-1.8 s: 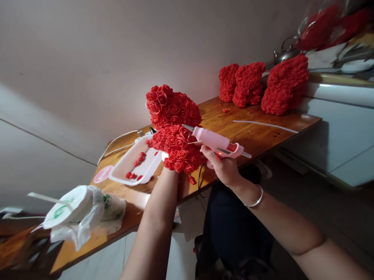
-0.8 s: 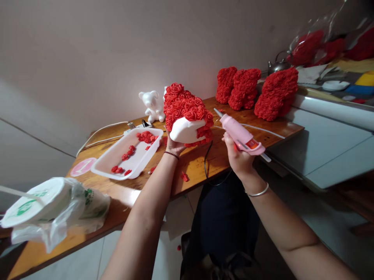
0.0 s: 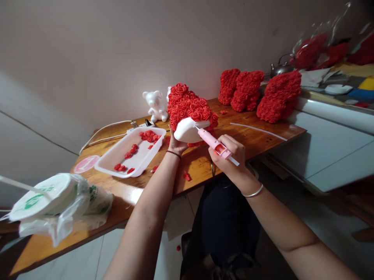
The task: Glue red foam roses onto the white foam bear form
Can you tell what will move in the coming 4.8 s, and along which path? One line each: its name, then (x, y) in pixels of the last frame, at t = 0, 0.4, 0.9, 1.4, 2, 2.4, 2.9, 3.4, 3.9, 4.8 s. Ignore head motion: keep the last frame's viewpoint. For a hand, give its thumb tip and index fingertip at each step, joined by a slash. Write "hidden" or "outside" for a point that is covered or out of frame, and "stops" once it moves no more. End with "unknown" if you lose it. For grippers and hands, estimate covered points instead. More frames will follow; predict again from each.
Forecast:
foam bear covered in red roses: (190, 114) (190, 114) (192, 113) (200, 116) (199, 115) (199, 118) (195, 121) (192, 121) (195, 122) (197, 123)
pink hot glue gun: (214, 144) (214, 143) (230, 136) (232, 132) (232, 131) (233, 131) (235, 132) (232, 132) (231, 154) (224, 152)
left hand: (175, 124)/(189, 123) (171, 123)/(189, 121) (179, 121)/(195, 119) (194, 128)/(186, 117) (184, 121)/(192, 121) (187, 122)/(195, 126) (183, 121)/(194, 119) (181, 124)/(192, 121) (186, 127)/(191, 126) (188, 128)/(193, 126)
right hand: (214, 146)/(220, 152) (214, 146)/(221, 153) (221, 137)/(227, 145) (223, 134)/(225, 139) (222, 134)/(225, 138) (225, 133)/(223, 137) (225, 135)/(223, 137) (223, 135)/(222, 139) (231, 154)/(236, 161) (226, 153)/(231, 158)

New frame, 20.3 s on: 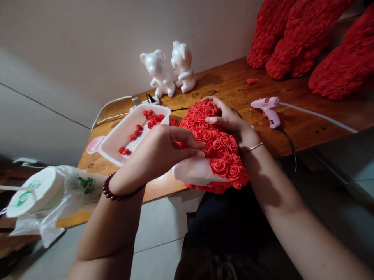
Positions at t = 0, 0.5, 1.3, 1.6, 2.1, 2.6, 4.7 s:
foam bear covered in red roses: (212, 146) (209, 149) (207, 152) stops
red foam rose: (182, 145) (203, 156) (203, 160) (203, 161) (198, 166) (198, 165) (216, 171)
left hand: (202, 150)/(201, 152) (195, 157)/(199, 157) (198, 161)/(207, 170) (195, 168)/(203, 173) (187, 169)/(204, 175) (177, 166)/(202, 158) unknown
right hand: (206, 121)/(203, 103) (202, 125)/(200, 106) (198, 128)/(197, 109) (198, 129)/(195, 110) (195, 134)/(194, 114) (197, 132)/(196, 113) (201, 126)/(198, 112)

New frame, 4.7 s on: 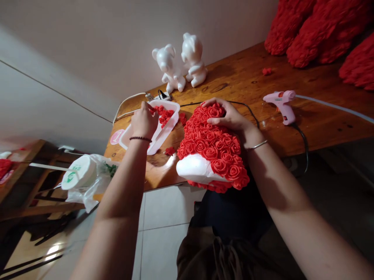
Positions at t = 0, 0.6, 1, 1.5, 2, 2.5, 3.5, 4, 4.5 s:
red foam rose: (219, 166) (218, 166) (216, 167) (211, 169) (206, 172) (205, 171) (219, 159) (224, 147) (223, 148)
red foam rose: hidden (205, 164) (205, 159) (203, 164) (200, 163) (199, 162) (208, 152) (213, 140) (212, 140)
right hand: (207, 123)/(205, 109) (207, 123)/(204, 109) (206, 123)/(204, 110) (205, 125)/(203, 111) (203, 127)/(201, 113) (203, 127)/(202, 114) (211, 120)/(207, 108) (216, 117)/(213, 104) (216, 115)/(212, 106)

